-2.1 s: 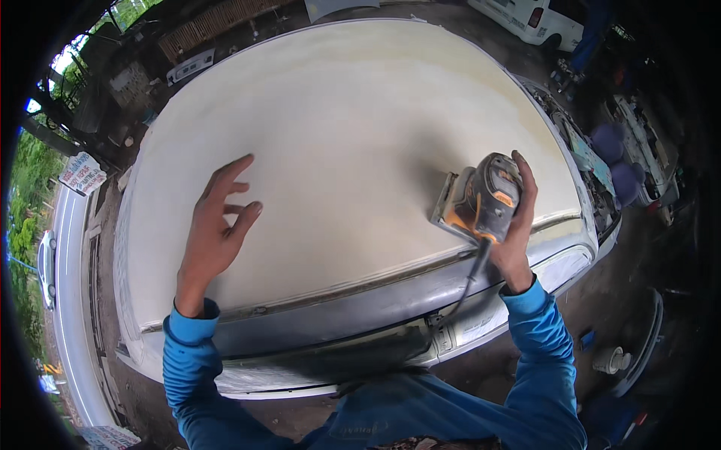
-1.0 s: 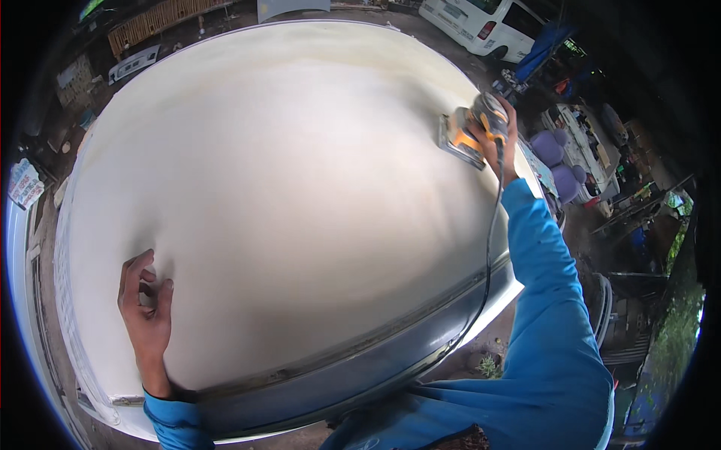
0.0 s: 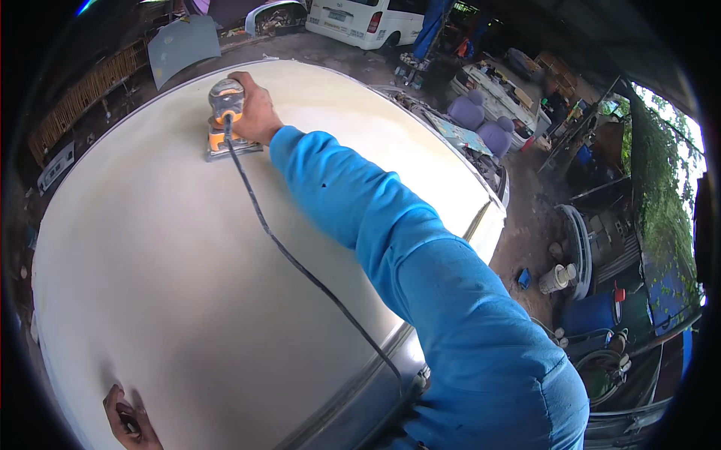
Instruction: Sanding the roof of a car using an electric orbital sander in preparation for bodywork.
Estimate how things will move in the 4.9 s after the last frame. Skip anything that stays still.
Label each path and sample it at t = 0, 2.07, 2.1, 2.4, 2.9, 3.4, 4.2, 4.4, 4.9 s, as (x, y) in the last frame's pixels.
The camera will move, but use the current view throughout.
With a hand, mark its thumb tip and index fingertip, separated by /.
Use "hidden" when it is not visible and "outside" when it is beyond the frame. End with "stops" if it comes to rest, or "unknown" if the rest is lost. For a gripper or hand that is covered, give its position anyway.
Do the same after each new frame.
orange and gray electric sander: (229, 120) (343, 99) (341, 98) (220, 115) (77, 216) (178, 125) (121, 160) (136, 166) (310, 149)
left hand: (131, 405)/(121, 390) (165, 408)/(133, 385) (166, 408)/(133, 385) (167, 412)/(134, 383) (168, 413)/(134, 386) (168, 417)/(131, 390) (172, 417)/(136, 392) stops
right hand: (218, 122)/(237, 79) (328, 87)/(349, 63) (324, 87)/(347, 62) (200, 114)/(220, 70) (63, 219)/(58, 174) (160, 127)/(174, 85) (109, 161)/(107, 123) (126, 170)/(123, 123) (298, 146)/(305, 94)

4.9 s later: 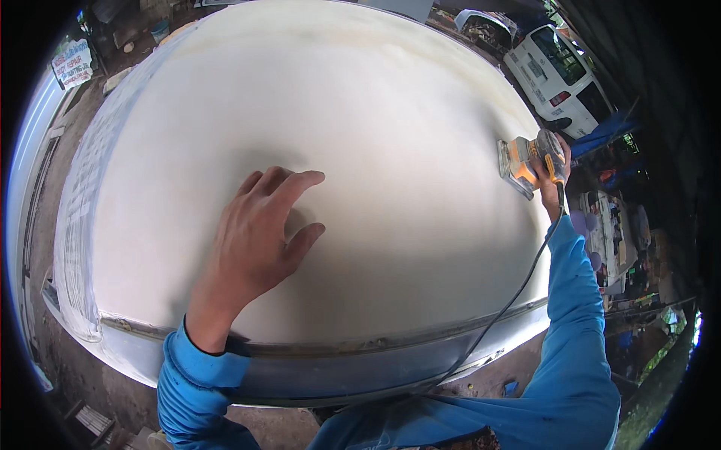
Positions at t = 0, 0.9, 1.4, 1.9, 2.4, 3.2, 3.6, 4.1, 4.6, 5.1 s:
orange and gray electric sander: (532, 162) (342, 65) (540, 195) (385, 87) (432, 115) (501, 196) (309, 84) (447, 183) (403, 183) (169, 133)
left hand: (307, 228)/(315, 179) (261, 189)/(254, 147) (294, 204)/(274, 147) (287, 192)/(255, 140) (273, 187)/(242, 136) (279, 245)/(249, 186) (209, 133)/(188, 106) (180, 217)/(155, 179) (203, 137)/(186, 109) (118, 101)/(135, 84)
right hand: (530, 154)/(552, 132) (333, 63)/(356, 18) (534, 187)/(562, 164) (370, 81)/(403, 39) (419, 110)/(452, 69) (497, 194)/(531, 155) (290, 78)/(318, 26) (437, 177)/(474, 123) (393, 182)/(432, 115) (151, 140)/(158, 65)

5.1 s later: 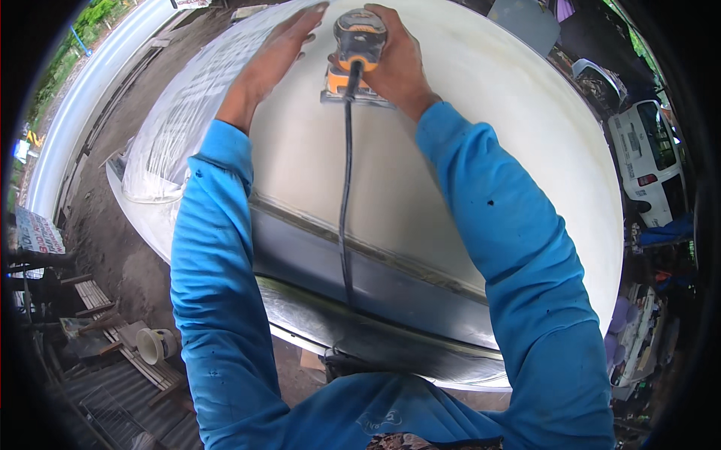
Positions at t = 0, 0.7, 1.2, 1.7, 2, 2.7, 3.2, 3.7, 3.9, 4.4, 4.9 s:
orange and gray electric sander: (355, 58) (344, 49) (400, 101) (302, 74) (396, 87) (310, 66) (347, 150) (356, 67) (436, 121) (273, 120) (373, 184)
left hand: (319, 14)/(321, 11) (373, 9)/outside (419, 68)/(409, 36) (319, 35)/(297, 21) (421, 55)/(399, 33) (325, 32)/(318, 20) (351, 120)/(348, 79) (373, 39)/(362, 17) (451, 98)/(449, 67) (273, 89)/(271, 58) (359, 164)/(374, 117)
right hand: (336, 56)/(365, 7) (329, 42)/(343, 13) (419, 123)/(435, 86) (535, 268)/(550, 245) (537, 272)/(548, 254) (524, 273)/(532, 255) (528, 274)/(537, 259) (524, 273)/(533, 258) stops

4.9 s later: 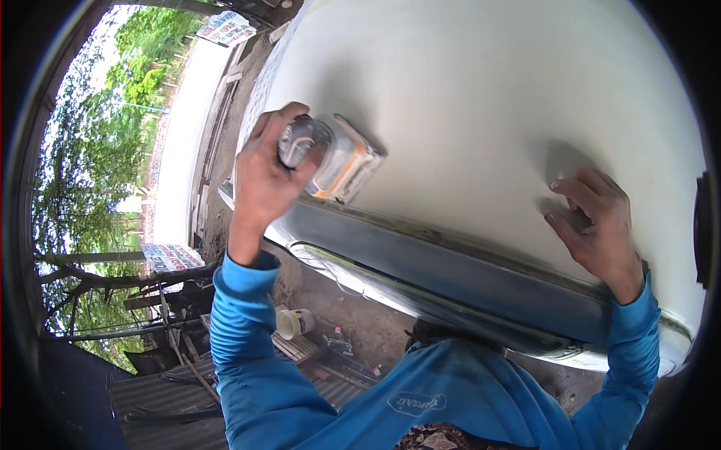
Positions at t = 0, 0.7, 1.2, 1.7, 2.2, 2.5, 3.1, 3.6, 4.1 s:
orange and gray electric sander: (327, 156) (266, 90) (328, 153) (294, 85) (275, 65) (280, 76) (278, 78) (270, 80) (278, 77)
left hand: (309, 147)/(299, 112) (254, 73)/(250, 66) (313, 143)/(304, 106) (279, 65)/(272, 49) (264, 45)/(260, 40) (266, 59)/(260, 50) (269, 51)/(256, 52) (259, 54)/(250, 60) (268, 53)/(262, 55)
right hand: (557, 216)/(562, 192) (560, 219)/(563, 188) (557, 219)/(561, 193) (555, 233)/(560, 204) (552, 241)/(557, 210) (573, 209)/(577, 177) (560, 226)/(563, 194) (558, 231)/(560, 196) (552, 232)/(556, 200)

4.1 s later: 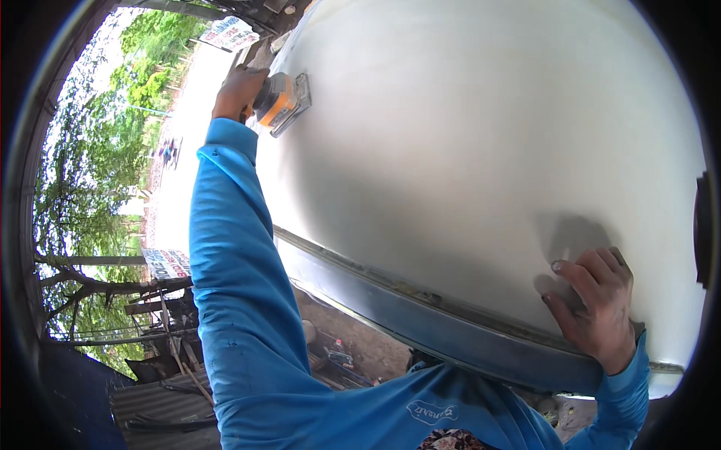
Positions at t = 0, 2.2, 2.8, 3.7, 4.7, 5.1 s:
orange and gray electric sander: (279, 100) (280, 70) (272, 104) (264, 179) (280, 173) (356, 196)
left hand: (268, 75)/(263, 75) (270, 49)/(261, 51) (260, 77)/(250, 84) (247, 157)/(233, 151) (263, 154)/(248, 140) (344, 166)/(316, 134)
right hand: (558, 294)/(565, 266) (500, 327)/(507, 308) (549, 315)/(549, 285) (587, 254)/(588, 232) (579, 258)/(583, 240) (573, 255)/(580, 236)

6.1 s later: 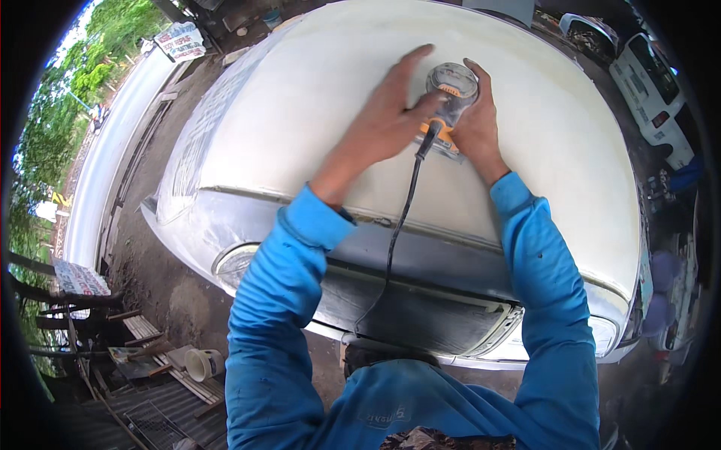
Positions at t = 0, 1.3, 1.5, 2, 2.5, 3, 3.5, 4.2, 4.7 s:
orange and gray electric sander: (447, 109) (439, 93) (461, 124) (401, 27) (458, 73) (445, 81) (374, 32) (420, 98) (381, 28)
left hand: (434, 97)/(427, 54) (289, 107)/(287, 87) (289, 108)/(289, 87) (291, 112)/(289, 91) (306, 108)/(300, 89) (312, 108)/(306, 89) (305, 112)/(300, 91) (294, 111)/(291, 90) (291, 111)/(288, 91)
right hand: (430, 103)/(466, 62) (432, 95)/(459, 50) (448, 121)/(484, 71) (394, 23)/outside (455, 61)/(471, 37) (446, 68)/(455, 41) (368, 28)/(378, 1) (408, 98)/(439, 50) (371, 22)/outside

